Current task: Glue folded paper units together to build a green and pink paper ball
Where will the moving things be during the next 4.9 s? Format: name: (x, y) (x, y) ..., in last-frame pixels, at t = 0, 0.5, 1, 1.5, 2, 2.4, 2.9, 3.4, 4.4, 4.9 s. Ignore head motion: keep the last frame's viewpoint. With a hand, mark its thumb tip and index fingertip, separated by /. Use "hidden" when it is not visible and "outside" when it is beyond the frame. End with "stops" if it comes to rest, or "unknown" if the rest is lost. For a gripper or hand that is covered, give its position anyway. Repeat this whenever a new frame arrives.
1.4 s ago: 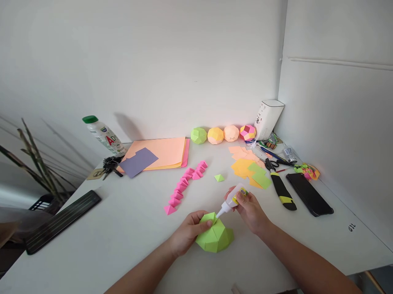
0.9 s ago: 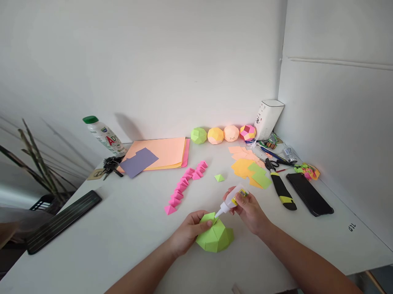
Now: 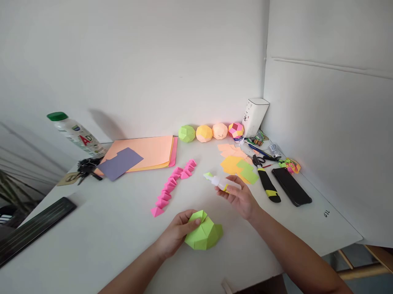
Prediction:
unfinished green paper ball: (203, 233) (203, 233) (203, 234) (203, 234) (202, 235) (202, 233) (202, 232) (202, 232) (202, 238) (201, 241)
left hand: (202, 219)/(204, 222) (202, 219)/(203, 222) (201, 221)/(201, 224) (200, 223)/(201, 226) (199, 222)/(201, 223) (200, 220)/(201, 223) (199, 220)/(200, 224) (200, 220)/(199, 224) (201, 229)/(203, 230) (203, 224)/(197, 233)
right hand: (228, 185)/(228, 181) (226, 185)/(231, 187) (222, 190)/(223, 194) (206, 220)/(207, 223) (209, 223)/(212, 217) (207, 221)/(208, 217) (207, 219)/(206, 218) (207, 218)/(207, 220) (204, 225)/(205, 222) (204, 229)/(205, 224)

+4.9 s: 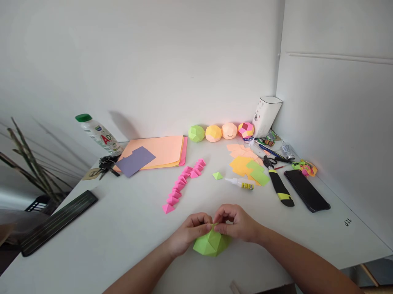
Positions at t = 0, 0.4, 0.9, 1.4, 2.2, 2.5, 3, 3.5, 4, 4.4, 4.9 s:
unfinished green paper ball: (211, 241) (211, 241) (211, 241) (211, 244) (216, 232) (215, 235) (214, 239) (216, 242) (212, 212) (217, 224) (213, 233)
left hand: (213, 224)/(207, 232) (212, 224)/(208, 233) (212, 225)/(207, 232) (210, 225)/(208, 232) (209, 234)/(216, 223) (211, 236)/(219, 223) (212, 236)/(218, 232) (211, 235)/(219, 235) (194, 201)/(207, 197) (210, 222)/(210, 203) (214, 233)/(215, 222)
right hand: (213, 229)/(215, 225) (213, 229)/(215, 224) (214, 227)/(217, 224) (214, 227)/(217, 223) (221, 219)/(224, 215) (218, 227)/(216, 215) (217, 238)/(212, 220) (216, 226)/(214, 220) (225, 202)/(223, 202) (219, 215)/(214, 208) (216, 228)/(212, 218)

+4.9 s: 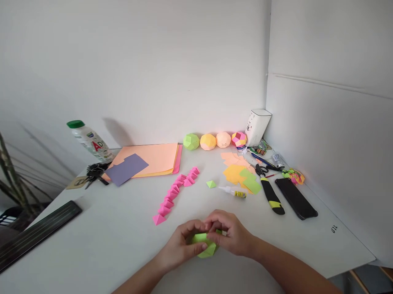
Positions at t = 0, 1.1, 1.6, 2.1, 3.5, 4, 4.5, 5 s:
unfinished green paper ball: (205, 244) (205, 247) (205, 246) (206, 250) stops
small glue bottle with yellow label: (235, 193) (229, 204) (227, 212) (225, 217) (227, 220) (227, 220) (226, 218) (224, 212)
left hand: (206, 243)/(208, 232) (203, 239)/(203, 238) (203, 239)/(207, 238) (204, 242)/(207, 245) stops
right hand: (208, 238)/(204, 228) (231, 210)/(228, 196) (228, 217)/(227, 206) (231, 225)/(223, 211) (230, 231)/(222, 219) (230, 232)/(223, 219) (228, 225)/(223, 215) (229, 206)/(223, 205)

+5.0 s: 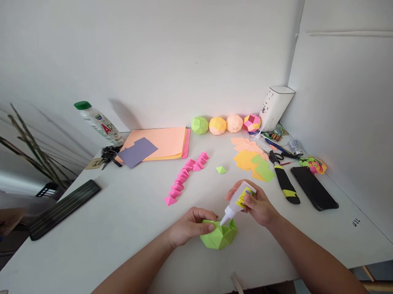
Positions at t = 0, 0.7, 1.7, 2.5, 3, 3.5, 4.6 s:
unfinished green paper ball: (219, 234) (218, 234) (218, 235) (216, 234) (214, 231) (218, 227) (216, 218)
small glue bottle with yellow label: (238, 201) (238, 198) (241, 178) (248, 182) (248, 182) (248, 182) (244, 178)
small folded green paper unit: (221, 170) (221, 170) (221, 170) (222, 183) (220, 207) (221, 206) (215, 192)
left hand: (215, 229)/(218, 230) (214, 228)/(216, 231) (213, 230)/(213, 232) (212, 230)/(211, 230) (207, 226)/(205, 227) (210, 228)/(212, 227) (210, 217)/(209, 218)
right hand: (243, 195)/(236, 193) (242, 191)/(235, 190) (239, 181)/(239, 185) (223, 181)/(222, 180) (221, 205)/(224, 200) (222, 201)/(224, 201) (243, 182)/(242, 174)

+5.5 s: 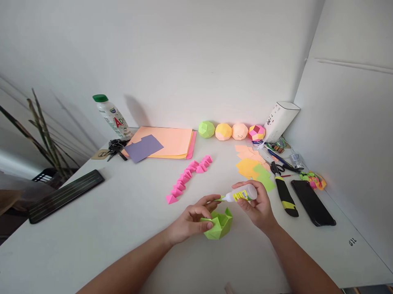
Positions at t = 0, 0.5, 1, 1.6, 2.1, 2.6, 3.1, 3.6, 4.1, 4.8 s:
small glue bottle with yellow label: (241, 194) (241, 197) (242, 199) (241, 201) (240, 201) (242, 199) (243, 193) (246, 188) (242, 188) (240, 189)
small folded green paper unit: (219, 199) (220, 200) (221, 201) (222, 201) (221, 201) (221, 200) (220, 200) (224, 205) (221, 205) (217, 207)
right hand: (240, 197)/(244, 186) (238, 203)/(242, 189) (236, 205)/(240, 192) (235, 208)/(239, 193) (234, 210)/(238, 194) (235, 205)/(241, 191) (240, 196)/(245, 187) (253, 179)/(248, 185) (249, 179)/(245, 186) (246, 181)/(241, 187)

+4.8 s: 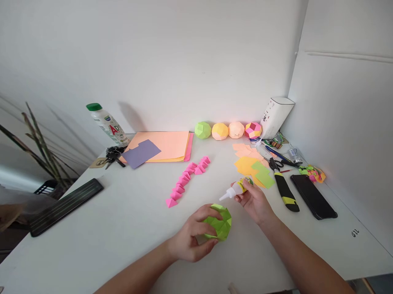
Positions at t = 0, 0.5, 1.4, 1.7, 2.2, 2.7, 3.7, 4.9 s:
unfinished green paper ball: (219, 225) (218, 224) (220, 227) (220, 227) (221, 230) stops
small glue bottle with yellow label: (238, 188) (237, 191) (239, 195) (237, 195) (237, 197) (237, 198) stops
small folded green paper unit: (216, 207) (216, 209) (219, 216) (220, 217) (219, 219) stops
left hand: (216, 241)/(221, 240) (216, 239)/(220, 241) (217, 242)/(217, 245) (217, 243)/(217, 245) (217, 246)/(218, 247) stops
right hand: (244, 179)/(239, 186) (241, 185)/(242, 187) (240, 191)/(239, 184) (241, 191)/(239, 184) (241, 194)/(238, 184) (242, 196)/(238, 185) (243, 200)/(237, 187) (243, 202)/(239, 189)

